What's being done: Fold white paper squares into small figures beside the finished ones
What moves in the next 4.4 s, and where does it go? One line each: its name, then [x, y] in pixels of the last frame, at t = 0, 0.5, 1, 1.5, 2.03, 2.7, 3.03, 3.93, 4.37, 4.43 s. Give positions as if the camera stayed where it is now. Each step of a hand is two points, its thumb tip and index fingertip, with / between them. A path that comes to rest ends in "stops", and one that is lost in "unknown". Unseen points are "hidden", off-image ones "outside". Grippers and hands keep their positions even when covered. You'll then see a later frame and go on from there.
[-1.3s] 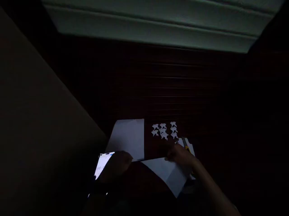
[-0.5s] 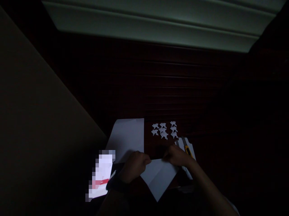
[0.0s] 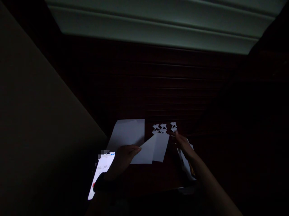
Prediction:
folded white paper: [153, 150] [151, 146] [150, 145] [154, 150] [161, 161] [160, 158] [163, 163] [165, 164] stops
left hand: [140, 149]/[142, 151] [145, 148]/[146, 147] [148, 146]/[149, 141] [146, 145]/[147, 142] [149, 156]/[149, 153] [150, 156]/[150, 151] [148, 154]/[149, 156] [145, 155]/[145, 157] [143, 154]/[147, 151] [142, 154]/[147, 150]

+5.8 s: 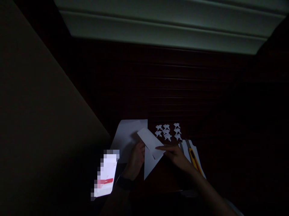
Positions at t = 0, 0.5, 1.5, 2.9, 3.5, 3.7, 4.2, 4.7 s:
folded white paper: [150, 150] [156, 154] [167, 162] [157, 157] [157, 157] [157, 157] [156, 156] [155, 154]
left hand: [146, 142]/[152, 141] [156, 152]/[155, 157] [168, 154]/[170, 153] [157, 148]/[159, 149] [158, 149]/[159, 150] [158, 148]/[159, 149] [155, 147]/[156, 147] [154, 146]/[155, 147]
right hand: [164, 152]/[158, 149] [171, 145]/[164, 140] [172, 141]/[168, 146] [165, 144]/[165, 151] [165, 146]/[165, 151] [165, 147]/[165, 151] [164, 148]/[164, 155] [164, 150]/[163, 156]

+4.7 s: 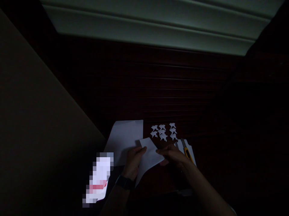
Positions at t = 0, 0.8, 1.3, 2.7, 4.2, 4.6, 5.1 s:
folded white paper: [149, 156] [147, 154] [158, 147] [160, 160] [157, 156] [156, 155] [154, 154]
left hand: [148, 148]/[149, 148] [145, 144]/[146, 143] [151, 151]/[156, 147] [160, 152]/[160, 151] [156, 149]/[156, 150] stops
right hand: [158, 151]/[158, 157] [157, 157]/[159, 161] [164, 147]/[161, 143] [165, 140]/[166, 146] [161, 146]/[165, 153] [161, 148]/[166, 154] [161, 145]/[164, 152]

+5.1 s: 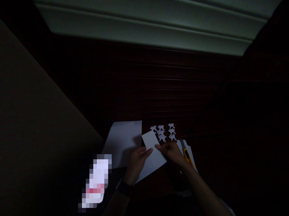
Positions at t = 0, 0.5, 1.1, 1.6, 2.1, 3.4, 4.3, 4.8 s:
folded white paper: [153, 155] [153, 155] [151, 152] [149, 152] [147, 150] [158, 179] [157, 173] [165, 169]
left hand: [153, 150]/[153, 150] [152, 150]/[153, 149] [151, 149]/[154, 148] [149, 148]/[152, 146] [148, 147]/[150, 145] [152, 164]/[151, 167] [149, 162]/[151, 165] [142, 154]/[144, 157]
right hand: [159, 146]/[163, 154] [159, 146]/[165, 154] [159, 148]/[162, 155] [159, 149]/[164, 158] [158, 151]/[163, 157] [159, 167]/[158, 168] [158, 160]/[158, 162] [166, 156]/[166, 158]

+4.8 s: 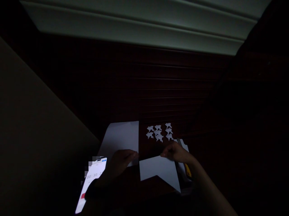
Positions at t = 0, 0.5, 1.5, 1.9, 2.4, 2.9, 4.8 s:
folded white paper: [161, 169] [156, 175] [152, 170] [153, 172] [160, 157] [155, 156] [147, 187]
yellow utility knife: [187, 169] [187, 169] [187, 169] [187, 169] [187, 169] hidden [191, 178]
left hand: [138, 155]/[141, 158] [150, 161]/[151, 166] [144, 158]/[145, 162] [147, 163]/[150, 167] [135, 152]/[139, 154] [140, 148]/[142, 148] [129, 213]/[129, 200]
right hand: [162, 155]/[163, 158] [157, 162]/[153, 164] [158, 156]/[155, 153] [156, 158]/[157, 160] [167, 145]/[168, 148] [161, 144]/[162, 148] [191, 198]/[188, 190]

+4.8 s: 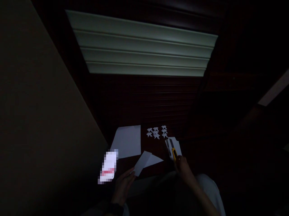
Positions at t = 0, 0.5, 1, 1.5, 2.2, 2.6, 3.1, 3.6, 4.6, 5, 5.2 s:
folded white paper: [146, 161] [146, 163] [150, 164] [154, 167] [152, 163] [153, 163] [153, 163] [153, 162] [153, 163] [153, 163] hidden
yellow utility knife: [174, 154] [159, 175] [159, 174] [163, 172] [171, 167] [175, 168] [173, 166] [172, 167] [171, 170] stops
left hand: [135, 173]/[135, 168] [140, 176]/[139, 172] [151, 186]/[152, 179] [149, 188]/[158, 167] [163, 173]/[154, 159] [161, 174]/[153, 159] [161, 173]/[153, 159] [162, 175]/[152, 159] [159, 162]/[160, 153] [159, 161]/[159, 152] unknown
right hand: [174, 166]/[173, 162] [163, 186]/[161, 181] [163, 185]/[162, 175] [170, 182]/[167, 173] [179, 173]/[176, 168] [184, 174]/[180, 169] [182, 173]/[178, 169] [180, 173]/[177, 169] [181, 175]/[174, 169] stops

